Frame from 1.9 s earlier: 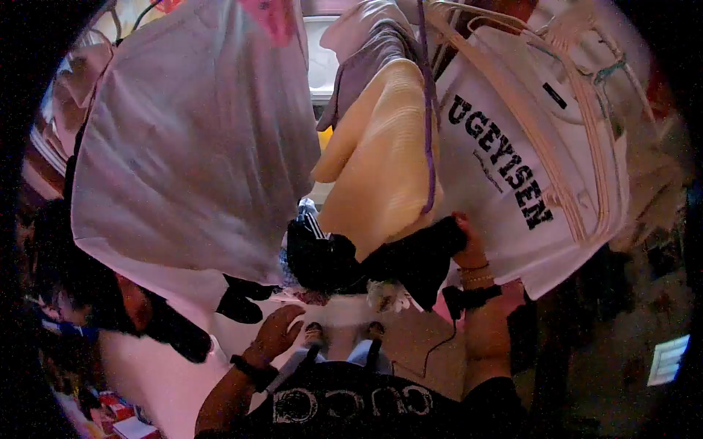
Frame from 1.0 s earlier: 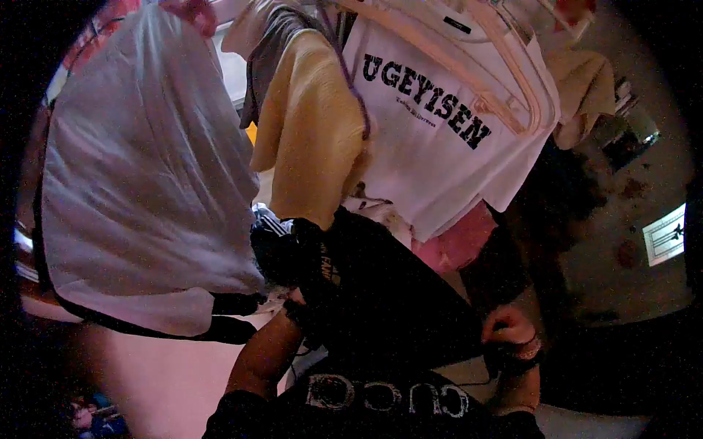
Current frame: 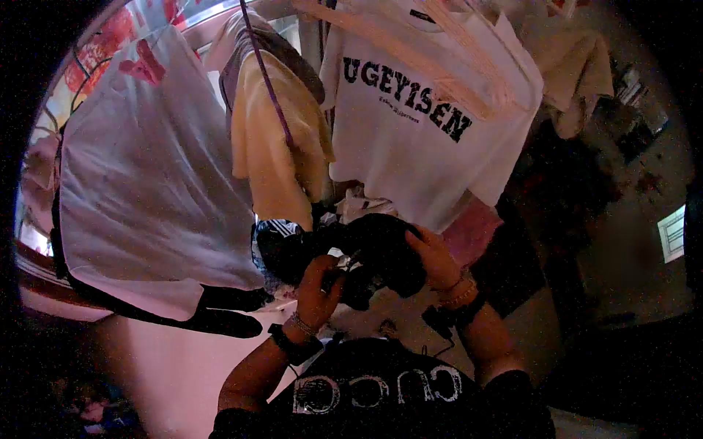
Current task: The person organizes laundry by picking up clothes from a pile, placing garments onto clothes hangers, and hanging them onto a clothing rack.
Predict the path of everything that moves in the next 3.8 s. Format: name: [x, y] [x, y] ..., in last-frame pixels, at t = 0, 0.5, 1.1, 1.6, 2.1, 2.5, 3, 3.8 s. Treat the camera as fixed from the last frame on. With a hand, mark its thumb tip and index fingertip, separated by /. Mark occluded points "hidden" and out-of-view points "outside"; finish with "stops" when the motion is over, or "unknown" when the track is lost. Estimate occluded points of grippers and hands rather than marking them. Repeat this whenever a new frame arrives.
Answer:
black shorts with lettering: [376, 255] [383, 294] [385, 291] [373, 306] [380, 263] [373, 217] [375, 224] [346, 285]
left hand: [342, 284]/[334, 260] [372, 279]/[361, 257] [362, 268]/[357, 250] [362, 283]/[366, 260] [360, 288]/[352, 257] [313, 242]/[308, 234] [295, 241]/[298, 233] [249, 280]/[243, 262]
right hand: [404, 237]/[398, 229] [397, 279]/[389, 270] [392, 269]/[385, 251] [365, 288]/[363, 258] [388, 237]/[380, 215] [432, 153]/[430, 145] [444, 162]/[437, 153] [441, 200]/[435, 195]

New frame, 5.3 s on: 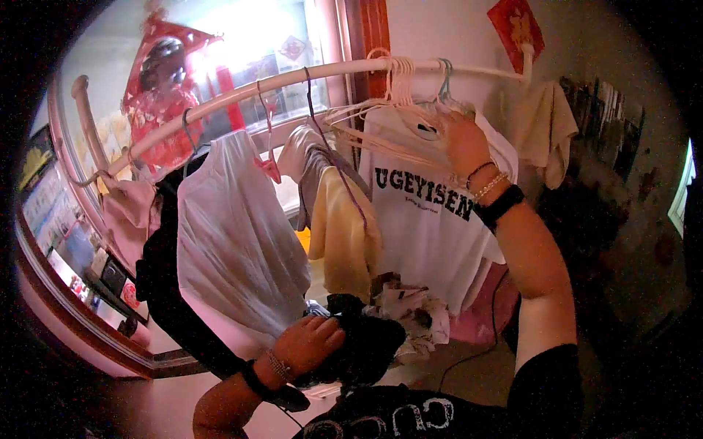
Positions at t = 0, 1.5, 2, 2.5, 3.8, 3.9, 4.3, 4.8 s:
black shorts with lettering: [360, 346] [490, 342] [475, 323] [454, 332] [467, 294] [458, 310] [453, 323] [276, 288]
pale pink plastic hanger: [390, 123] [520, 317] [511, 286] [465, 292] [452, 248] [446, 271] [393, 253] [205, 154]
light grey shirt on hanger: [242, 241] [242, 241] [242, 241] [242, 241] [242, 241] [242, 241] [242, 241] [219, 240]
left hand: [331, 345]/[336, 333] [489, 325]/[498, 306] [481, 291]/[469, 284] [439, 313]/[430, 304] [405, 279]/[382, 278] [388, 288]/[368, 284] [296, 264]/[279, 249] [197, 283]/[194, 257]
right hand: [445, 129]/[440, 120] [522, 316]/[511, 314] [517, 343]/[508, 331] [489, 319]/[485, 308] [523, 243]/[516, 225] [538, 282]/[518, 265] [514, 309]/[453, 291] [259, 252]/[251, 229]

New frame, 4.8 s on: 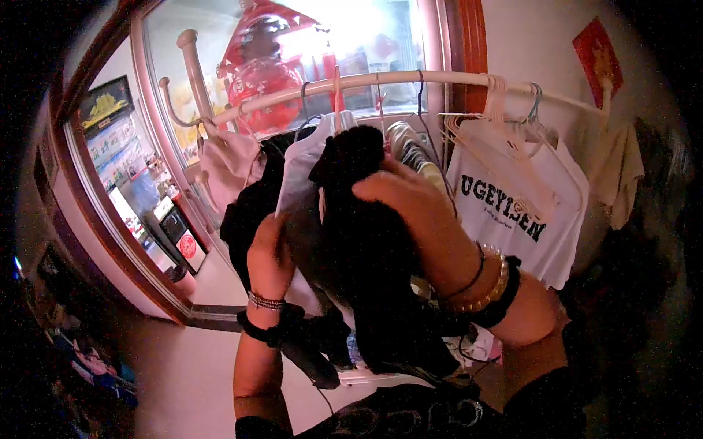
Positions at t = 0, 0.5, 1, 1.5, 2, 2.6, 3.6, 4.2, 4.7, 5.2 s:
black shorts with lettering: [368, 252] [381, 269] [344, 229] [339, 220] [359, 231] stops
pale pink plastic hanger: [338, 119] [358, 138] [316, 114] [333, 135] hidden hidden hidden hidden hidden hidden
beige shorts: hidden hidden [438, 337] [438, 337] [438, 337] [438, 331] [437, 340] [455, 309] [477, 355] [505, 318]
left hand: [279, 237]/[284, 213] [276, 230]/[273, 202] [270, 231]/[274, 203] [302, 235]/[302, 210] [304, 277]/[291, 259] [375, 351]/[376, 335] [376, 433]/[367, 423] [408, 364]/[399, 340] [448, 323]/[459, 306] [520, 305]/[519, 287]
right hand: [368, 213]/[367, 192] [428, 310]/[436, 236] [327, 176]/[333, 162] [328, 200]/[339, 184] [421, 288]/[411, 270] [463, 333]/[461, 331] [436, 347]/[436, 344] [477, 294]/[469, 291] [501, 316]/[495, 313] [488, 360]/[486, 340]

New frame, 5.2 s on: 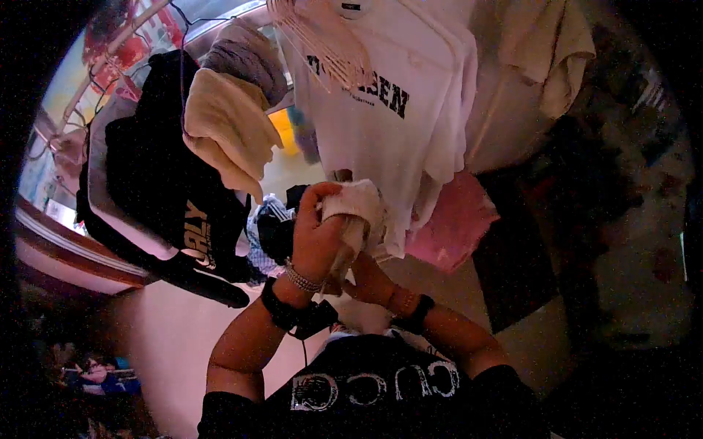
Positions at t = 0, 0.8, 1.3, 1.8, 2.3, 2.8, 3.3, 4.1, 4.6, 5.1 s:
beige shorts: [354, 225] [372, 253] [367, 223] [384, 281] [354, 257] [314, 220] [370, 225] [363, 222] [275, 312] [251, 308]
left hand: [339, 217]/[338, 191] [263, 205]/[271, 198] [250, 181]/[250, 169] [278, 237]/[284, 238] [306, 200]/[317, 190] [291, 205]/[282, 169] [281, 200]/[280, 192] [248, 179]/[244, 159] [256, 271]/[279, 258] [237, 287]/[231, 271]
right hand: [340, 277]/[337, 251] [459, 188]/[459, 181] [471, 166]/[466, 159] [451, 245]/[434, 225] [458, 248]/[445, 219] [315, 171]/[331, 148] [467, 152]/[472, 144] [476, 224]/[476, 202] [305, 60]/[310, 32] [289, 23]/[294, 9]

